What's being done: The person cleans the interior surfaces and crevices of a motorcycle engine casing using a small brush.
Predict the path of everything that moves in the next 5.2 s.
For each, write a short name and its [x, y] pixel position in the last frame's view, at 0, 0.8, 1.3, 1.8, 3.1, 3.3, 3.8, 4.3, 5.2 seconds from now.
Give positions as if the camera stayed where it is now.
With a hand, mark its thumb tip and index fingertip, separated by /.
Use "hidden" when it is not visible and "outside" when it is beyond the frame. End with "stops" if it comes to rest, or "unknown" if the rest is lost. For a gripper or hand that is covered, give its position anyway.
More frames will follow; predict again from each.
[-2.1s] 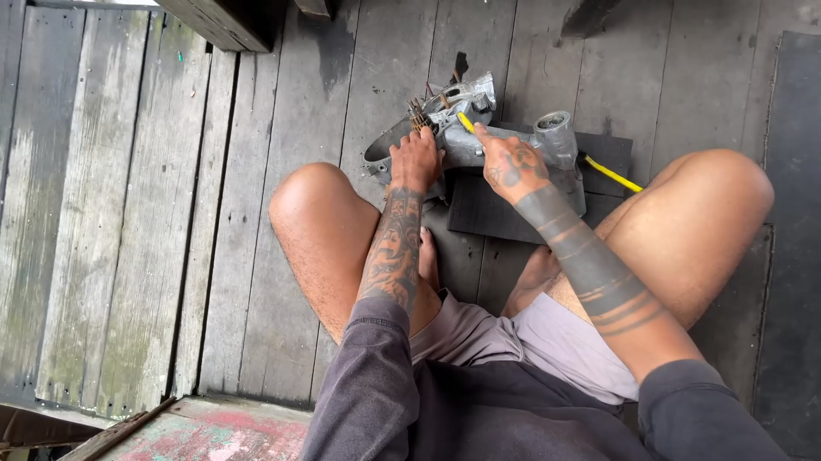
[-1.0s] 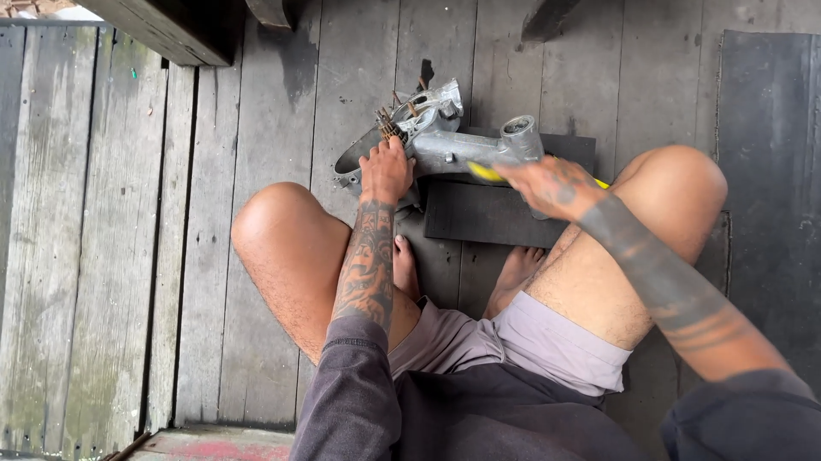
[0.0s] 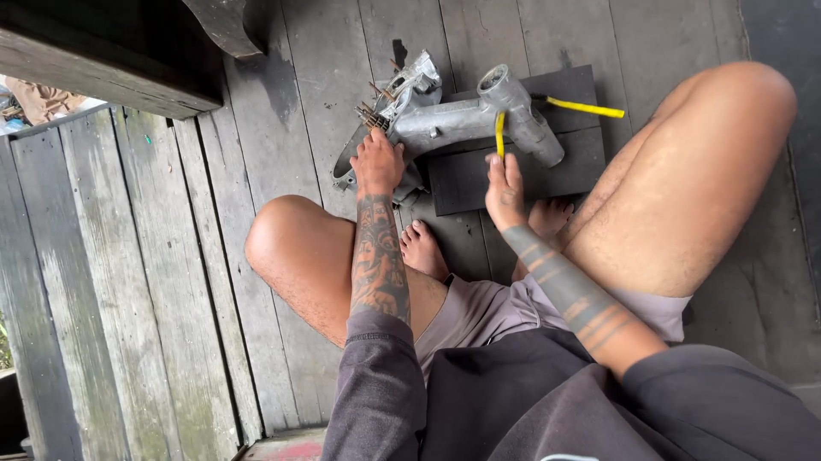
yellow-handled small brush: [500, 138] [489, 149] [478, 150] [478, 161] [474, 158] [489, 158] [495, 161] [474, 165] [483, 160]
right hand: [497, 154]/[491, 160] [484, 167]/[477, 168] [482, 162]/[481, 166] [485, 174]/[486, 189] [485, 170]/[489, 183] [497, 172]/[498, 186] [500, 176]/[501, 190] [482, 179]/[484, 186] [495, 173]/[494, 194]

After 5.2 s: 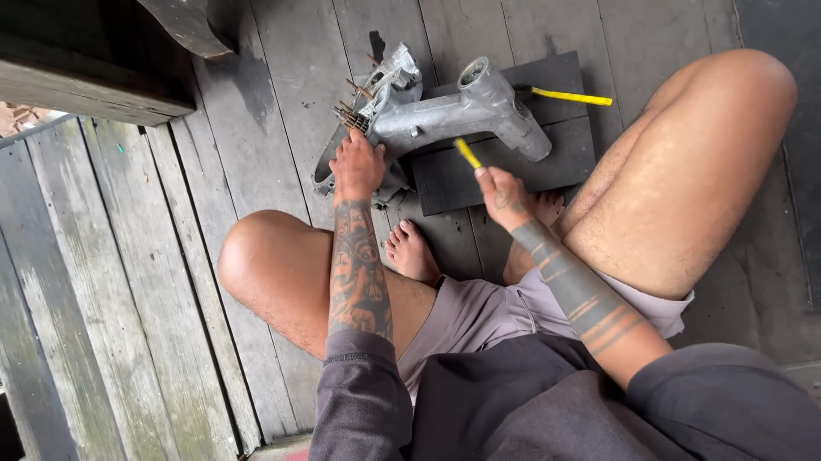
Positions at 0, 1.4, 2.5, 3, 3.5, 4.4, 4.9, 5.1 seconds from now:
yellow-handled small brush: [470, 156] [506, 149] [507, 156] [506, 161] [516, 175] [532, 170] [524, 169] [507, 163]
silver motorcycle engine casing: [419, 123] [422, 127] [420, 133] stops
left hand: [383, 148]/[362, 147] [386, 152]/[365, 151] [383, 158]/[363, 156] stops
right hand: [482, 169]/[483, 190] [515, 161]/[530, 166] [519, 166]/[529, 174] [521, 170]/[530, 177] [528, 183]/[538, 191] [544, 180]/[550, 187] [535, 179]/[541, 187] [517, 173]/[523, 180]

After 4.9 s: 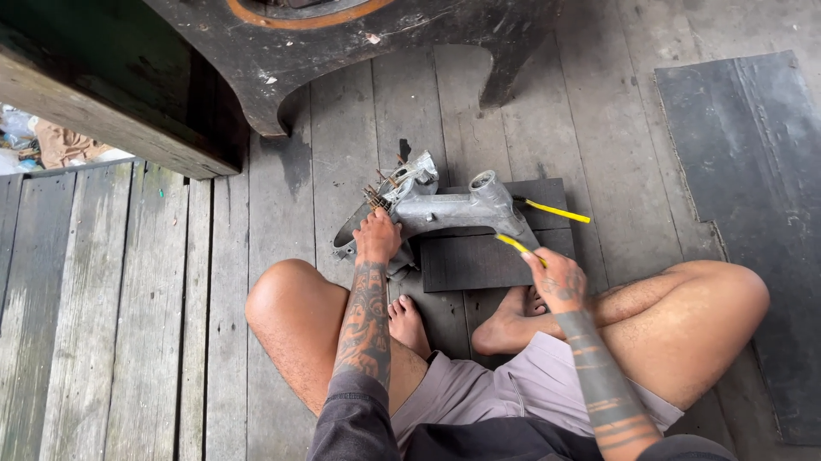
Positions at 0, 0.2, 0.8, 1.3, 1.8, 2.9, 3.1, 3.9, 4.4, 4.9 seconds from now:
yellow-handled small brush: [518, 247] [504, 240] [528, 245] [531, 245] [509, 234] [529, 238] [520, 223] [517, 227] [513, 225] [522, 227]
right hand: [527, 256]/[531, 265] [512, 249]/[516, 256] [539, 256]/[544, 265] [540, 256]/[547, 266] [519, 245]/[525, 256] [536, 248]/[540, 256] [526, 234]/[530, 242] [523, 235]/[526, 246] [520, 235]/[523, 244] [530, 235]/[535, 249]

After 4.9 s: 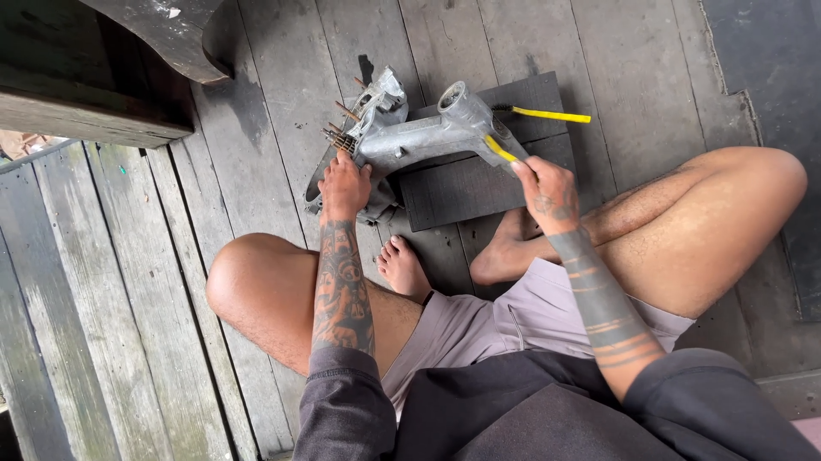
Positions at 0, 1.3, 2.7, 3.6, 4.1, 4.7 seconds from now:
yellow-handled small brush: [504, 154] [507, 121] [542, 148] [536, 149] stops
right hand: [514, 163]/[522, 176] [520, 133]/[529, 152] [553, 159]/[556, 171] [543, 151]/[553, 165] [535, 152]/[547, 166] [534, 151]/[546, 160]

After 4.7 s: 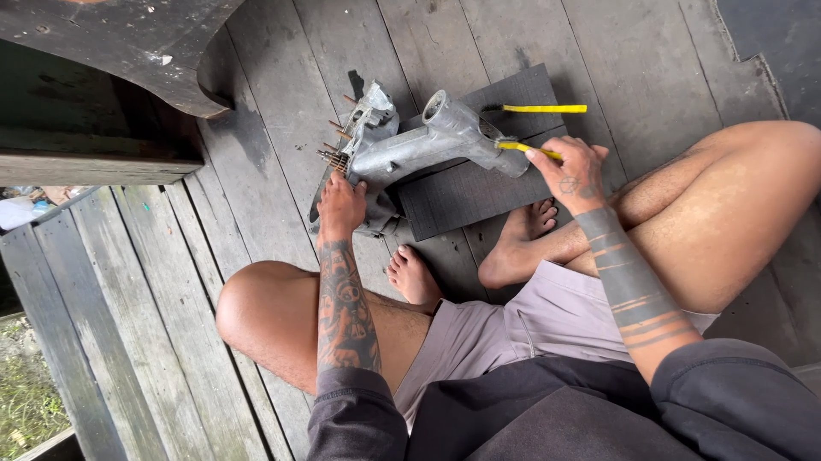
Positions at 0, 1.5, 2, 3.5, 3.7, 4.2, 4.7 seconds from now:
yellow-handled small brush: [523, 147] [517, 150] [524, 147] [551, 142] [523, 152] [549, 129] [523, 120]
right hand: [527, 152]/[541, 159] [522, 154]/[536, 164] [529, 150]/[542, 161] [561, 144]/[573, 160] [526, 154]/[540, 164] [554, 133]/[567, 142] [521, 119]/[537, 116]

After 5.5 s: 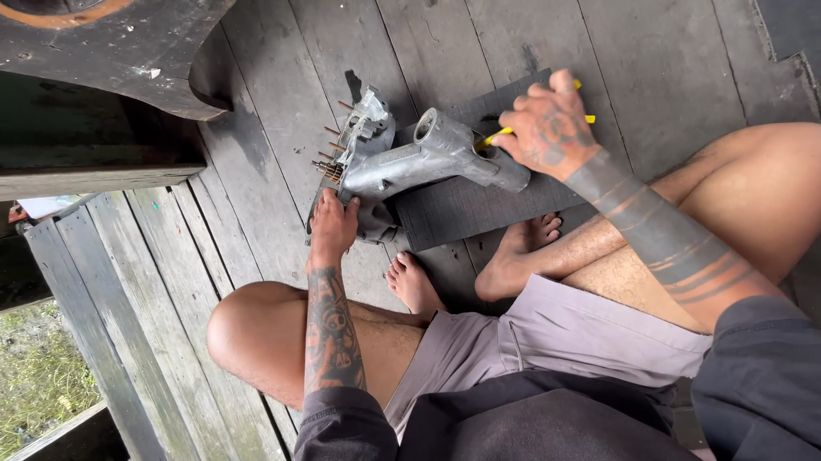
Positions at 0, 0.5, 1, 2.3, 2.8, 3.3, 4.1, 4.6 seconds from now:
yellow-handled small brush: [500, 134] [502, 125] [504, 128] [525, 117] [503, 142] [500, 135] [523, 129] [496, 148]
left hand: [354, 202]/[337, 202] [355, 202]/[338, 204] [355, 201]/[336, 198] [460, 213]/[405, 197] [463, 218]/[408, 195] [461, 219]/[408, 197] stops
right hand: [496, 136]/[512, 132] [499, 126]/[520, 114] [501, 129]/[520, 124] [529, 118]/[545, 101] [499, 145]/[520, 134] [505, 133]/[526, 128] [530, 135]/[546, 133] [501, 148]/[509, 135]

